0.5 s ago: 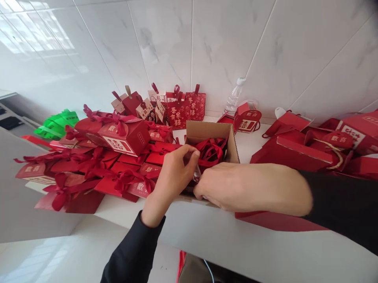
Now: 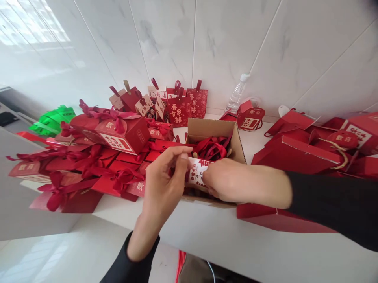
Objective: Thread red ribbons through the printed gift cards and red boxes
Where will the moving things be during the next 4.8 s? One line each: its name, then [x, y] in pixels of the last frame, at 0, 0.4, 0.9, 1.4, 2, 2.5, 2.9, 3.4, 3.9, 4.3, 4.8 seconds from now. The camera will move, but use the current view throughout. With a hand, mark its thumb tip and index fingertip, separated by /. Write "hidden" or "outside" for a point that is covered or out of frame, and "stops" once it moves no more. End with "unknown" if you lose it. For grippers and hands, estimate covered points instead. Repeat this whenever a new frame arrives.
gold handle strap with metal stud: hidden [231, 231] outside outside outside outside outside outside [300, 281] outside [295, 282]
left hand: [185, 153]/[191, 150] [204, 229]/[200, 202] outside outside outside outside outside outside [288, 281]/outside [290, 280]/outside [289, 271]/outside
right hand: [210, 181]/[215, 187] [259, 238]/[270, 253] outside/[281, 282] outside outside unknown

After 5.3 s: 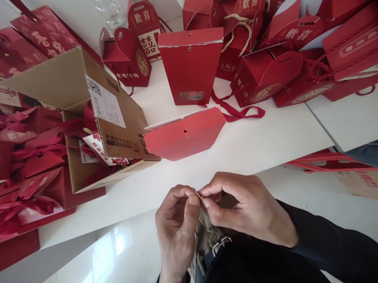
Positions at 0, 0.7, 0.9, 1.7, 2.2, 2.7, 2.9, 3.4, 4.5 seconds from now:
gold handle strap with metal stud: [200, 196] [199, 196] [201, 183] [206, 186] [206, 186] [202, 195] [202, 198] [200, 197] [214, 198]
left hand: [195, 192]/[198, 198] [195, 201]/[198, 202] [196, 205]/[193, 193] [198, 201]/[201, 201] [200, 203]/[203, 200] [198, 197]/[202, 200] [197, 198]/[202, 202] [193, 199]/[198, 200] [200, 199]/[203, 206]
right hand: [207, 196]/[204, 201] [206, 199]/[201, 198] [205, 198]/[200, 197] [208, 199]/[204, 200] [209, 194]/[204, 197] [208, 195]/[202, 197] [207, 195]/[202, 197] [208, 198]/[200, 196] [207, 201]/[210, 209]

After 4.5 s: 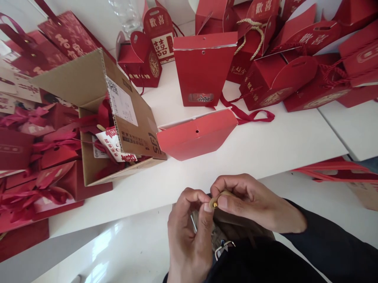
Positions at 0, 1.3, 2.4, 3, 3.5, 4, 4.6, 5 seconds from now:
gold handle strap with metal stud: [221, 198] [228, 200] [216, 215] [246, 223] [229, 205] [235, 202] [229, 196] [226, 198]
left hand: [208, 198]/[210, 206] [208, 204]/[210, 203] [212, 216]/[212, 217] [221, 239]/[240, 240] [207, 212]/[214, 212] [215, 210]/[213, 210] [215, 210]/[214, 205] [212, 204]/[216, 205]
right hand: [215, 201]/[217, 209] [212, 202]/[215, 208] [210, 212]/[215, 217] [222, 221]/[233, 224] [215, 208]/[218, 212] [220, 207]/[221, 217] [217, 195]/[217, 205] [217, 202]/[220, 212]

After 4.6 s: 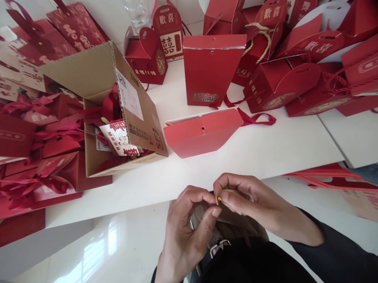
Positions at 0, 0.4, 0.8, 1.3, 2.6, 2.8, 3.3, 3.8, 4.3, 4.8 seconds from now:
flat red gift box with punched hole: [202, 133] [202, 133] [202, 133] [202, 133] [206, 138] [211, 143] [213, 146] [210, 154] [212, 154] [214, 153]
gold handle strap with metal stud: [229, 194] [226, 196] [229, 212] [222, 195] [256, 159] [255, 156] [242, 157] [258, 148] [254, 152] [256, 151]
left hand: [214, 208]/[214, 203] [212, 201]/[216, 202] [208, 199]/[215, 203] [208, 198]/[211, 203] [192, 153]/[202, 143] [194, 155]/[206, 148] [196, 153]/[210, 147] [221, 170]/[229, 154] [207, 148]/[208, 145] [211, 151]/[220, 147]
right hand: [218, 192]/[217, 203] [218, 199]/[220, 209] [217, 199]/[222, 210] [214, 196]/[216, 208] [234, 156]/[231, 157] [231, 154]/[228, 156] [224, 155]/[218, 156] [236, 150]/[233, 154] [232, 154]/[231, 160] [239, 147]/[233, 156]

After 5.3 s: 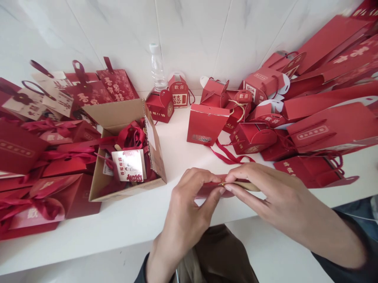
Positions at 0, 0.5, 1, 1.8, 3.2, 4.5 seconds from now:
flat red gift box with punched hole: [214, 189] [219, 183] [221, 182] [214, 180] [214, 186] [214, 188]
gold handle strap with metal stud: [244, 186] [246, 174] [237, 170] [246, 182] [246, 175] [247, 187]
left hand: [219, 189]/[224, 185] [217, 190]/[221, 190] [217, 192]/[220, 193] [216, 188]/[218, 185] [219, 187]/[221, 184] [218, 186]/[219, 179]
right hand: [231, 183]/[229, 187] [262, 172]/[244, 152] [245, 161]/[228, 151] [227, 175]/[222, 171] [224, 174]/[224, 177] [230, 186]/[222, 185]

